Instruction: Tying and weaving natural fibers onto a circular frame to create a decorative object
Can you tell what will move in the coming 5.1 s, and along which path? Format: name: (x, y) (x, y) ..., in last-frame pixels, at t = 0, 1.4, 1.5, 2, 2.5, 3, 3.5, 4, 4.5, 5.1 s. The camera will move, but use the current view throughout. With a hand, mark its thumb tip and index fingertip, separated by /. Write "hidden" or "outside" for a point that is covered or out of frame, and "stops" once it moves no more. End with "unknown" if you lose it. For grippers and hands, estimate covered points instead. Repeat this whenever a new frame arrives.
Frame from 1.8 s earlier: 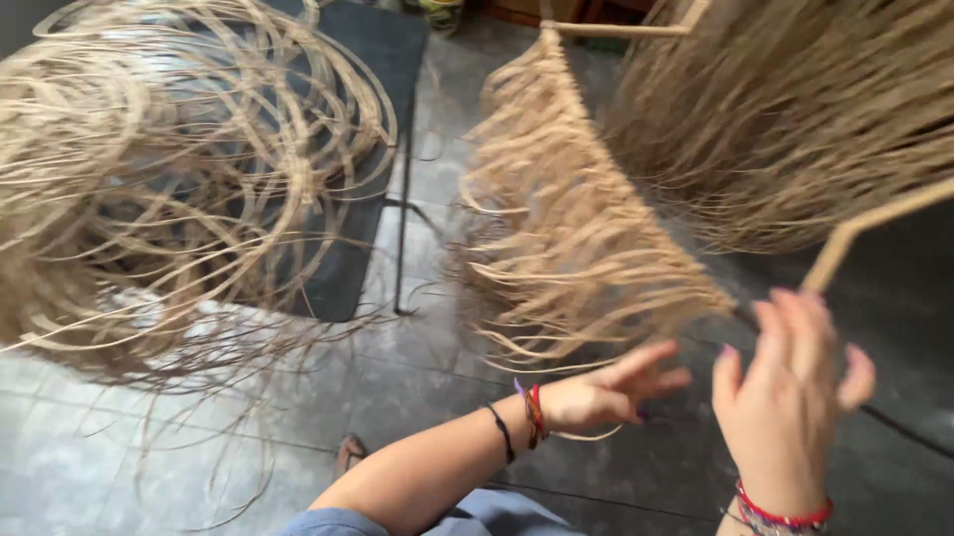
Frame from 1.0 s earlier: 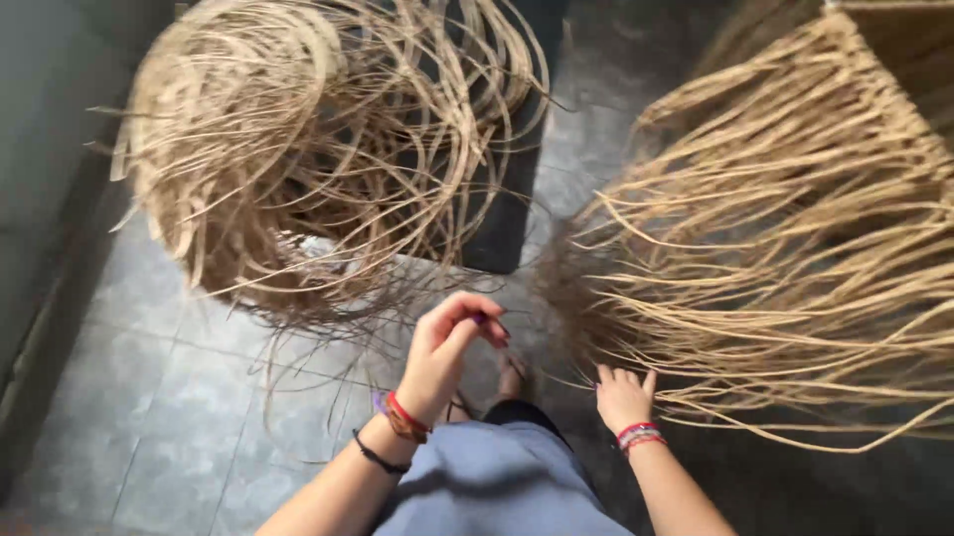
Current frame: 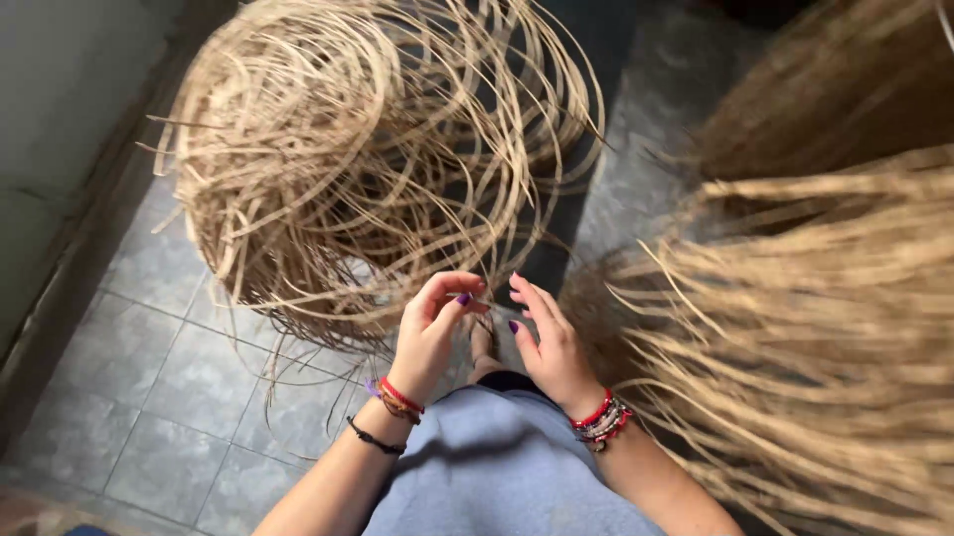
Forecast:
long tan fiber strand: hidden (400, 119) (424, 151) (481, 151) (532, 184) (599, 144) (572, 166) (559, 194) (536, 317) (618, 402)
left hand: (465, 295)/(478, 278) (364, 135)/(417, 128) (359, 95)/(380, 97) (521, 220)/(523, 242) (486, 169)/(505, 185) (437, 159)/(446, 111) (302, 115)/(321, 125) (540, 262)/(542, 249) (496, 233)/(511, 265) (557, 362)/(570, 382)
right hand: (516, 323)/(515, 279) (387, 144)/(401, 166) (457, 174)/(457, 186) (483, 126)/(474, 140) (527, 147)/(516, 157) (614, 162)/(602, 167) (598, 188)/(591, 195) (566, 167)/(551, 176) (584, 326)/(566, 315) (615, 491)/(597, 480)

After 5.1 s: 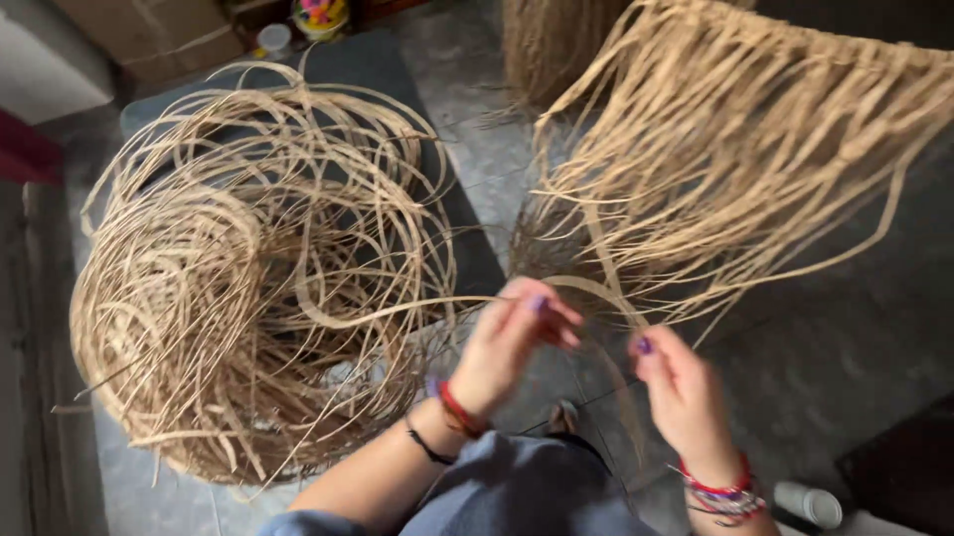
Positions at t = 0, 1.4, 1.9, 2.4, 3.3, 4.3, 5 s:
long tan fiber strand: (596, 290) (911, 466) (947, 486) (924, 495) outside (920, 464) (899, 364)
left hand: (536, 297)/(556, 303) (917, 459)/(919, 464) (871, 390)/(881, 408) (937, 442)/(948, 422) (933, 519)/(922, 505) (922, 513)/(910, 428) (896, 377)/(873, 367)
right hand: (646, 350)/(631, 355) (922, 482)/(893, 478) outside/(944, 507) (932, 517)/(892, 516) outside (937, 474)/(920, 468) (919, 367)/(913, 371)

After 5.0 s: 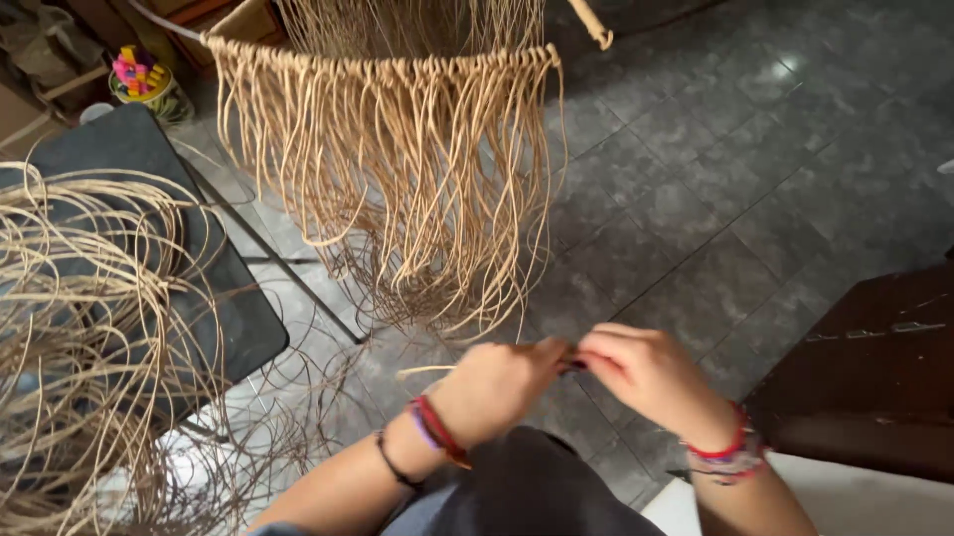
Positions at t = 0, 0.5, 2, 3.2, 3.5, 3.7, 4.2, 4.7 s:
long tan fiber strand: (569, 359) (598, 266) (558, 73) (590, 124) (588, 107) (604, 98) (592, 111) (577, 125)
left hand: (565, 373)/(549, 367) (586, 278)/(573, 279) (586, 141)/(564, 87) (609, 158)/(621, 189) (612, 91)/(612, 96) (597, 64)/(591, 72) (587, 123)/(592, 99) (539, 104)/(542, 49)
right hand: (585, 357)/(584, 362) (606, 259)/(603, 261) (558, 42)/(555, 44) (601, 125)/(591, 133) (608, 174)/(590, 158) (611, 118)/(611, 121) (602, 128)/(594, 154) (596, 121)/(572, 159)

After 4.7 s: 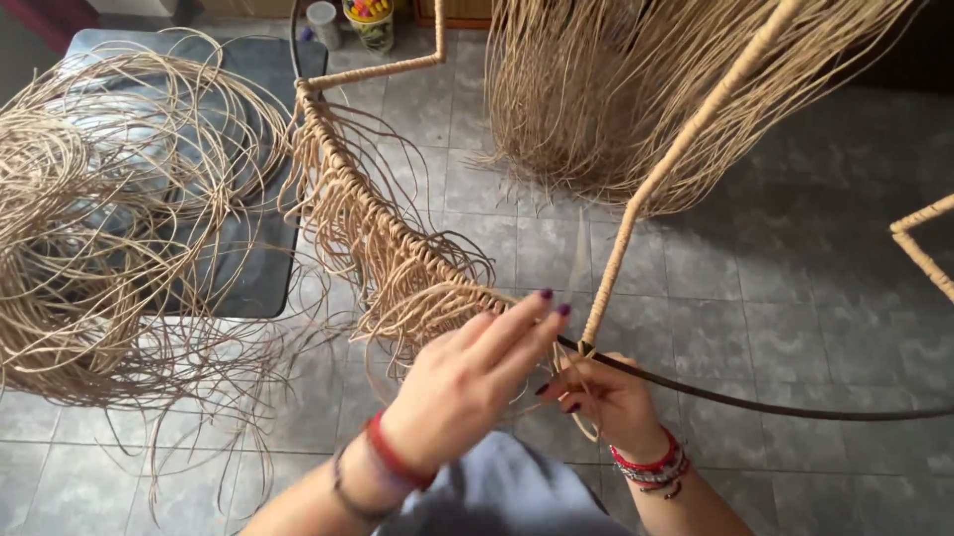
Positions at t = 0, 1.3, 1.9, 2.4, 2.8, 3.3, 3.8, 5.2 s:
circular metal frame with fiber fringe: (432, 265) (432, 265) (432, 265) (432, 265) (432, 265) (432, 265) (432, 265) (371, 226)
long tan fiber strand: (569, 380) (539, 381) (539, 378) (493, 386) (471, 359) (461, 309) (435, 307) (353, 323)
left hand: (520, 361)/(557, 317) (474, 380)/(513, 358) (424, 355)/(446, 339) (457, 353)/(515, 365) (443, 212)/(440, 297) (407, 132)/(416, 212) (371, 170)/(402, 240) (389, 362)/(397, 361)
right hand: (577, 400)/(549, 398) (542, 404)/(535, 395) (546, 394)/(540, 387) (542, 393)/(547, 376) (512, 391)/(526, 375) (507, 365)/(508, 346) (496, 369)/(490, 353) (452, 303)/(474, 324)

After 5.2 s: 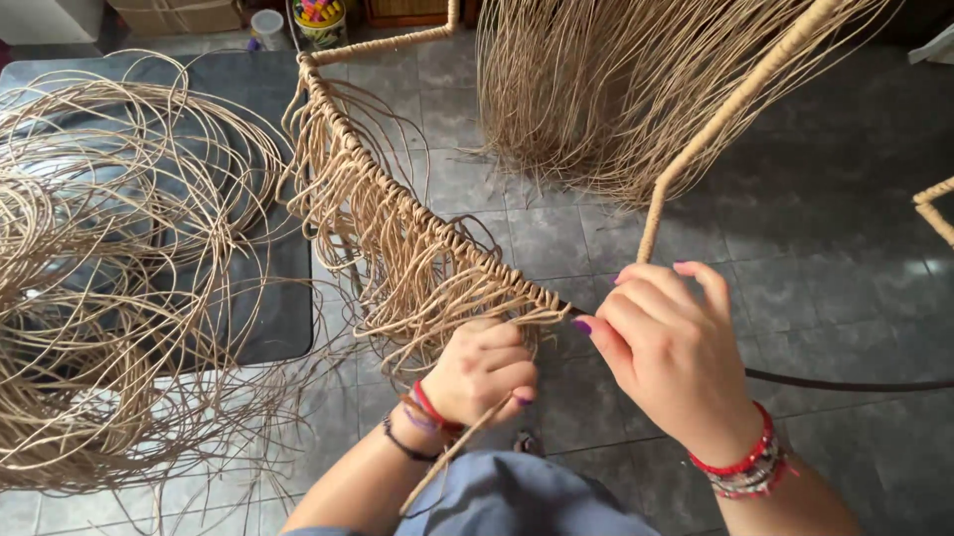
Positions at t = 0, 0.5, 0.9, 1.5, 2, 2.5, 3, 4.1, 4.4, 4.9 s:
circular metal frame with fiber fringe: (455, 243) (510, 206) (531, 249) outside stops
long tan fiber strand: (514, 357) (601, 341) (617, 338) hidden hidden hidden hidden hidden hidden hidden
long tan fiber strand: hidden hidden hidden hidden hidden hidden (2, 287) (57, 234) (90, 238) (98, 237)
left hand: (530, 391)/(517, 387) (585, 380)/(654, 330) (624, 408)/(625, 345) (171, 473)/(182, 448) (47, 406)/(40, 377) outside outside (86, 239)/(96, 231) (92, 247)/(125, 228) (66, 229)/(98, 225)
right hand: (586, 315)/(612, 334) (626, 266)/(650, 275) (643, 339)/(657, 288) (245, 500)/(211, 461) (79, 412)/(40, 379) (12, 323)/outside (0, 301)/(2, 299) (91, 265)/(70, 219) (109, 264)/(90, 210) (143, 251)/(144, 258)

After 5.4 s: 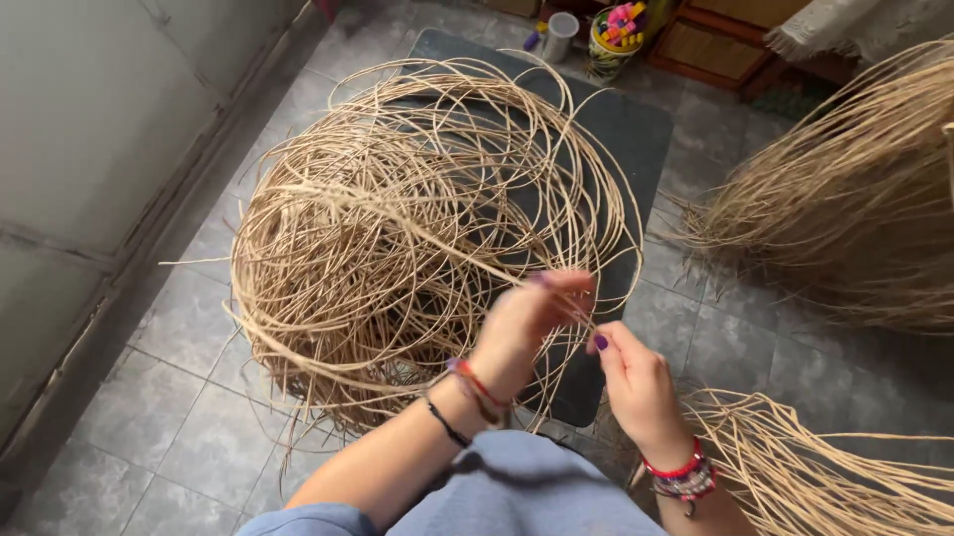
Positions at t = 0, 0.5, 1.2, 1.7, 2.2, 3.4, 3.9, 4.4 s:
long tan fiber strand: (581, 314) (599, 304) (614, 299) (644, 358) (654, 486) (679, 453) (726, 490) outside
left hand: (558, 292)/(593, 281) (511, 242)/(548, 235) (603, 276)/(631, 274) (567, 262)/(612, 266) (647, 491)/(684, 503) (665, 386)/(688, 397) (724, 469)/(753, 484) outside
right hand: (604, 340)/(592, 353) (655, 335)/(639, 329) (635, 331)/(614, 320) (691, 402)/(665, 391) (654, 535)/(653, 501) (698, 509)/(694, 474) (734, 535)/(709, 511) outside

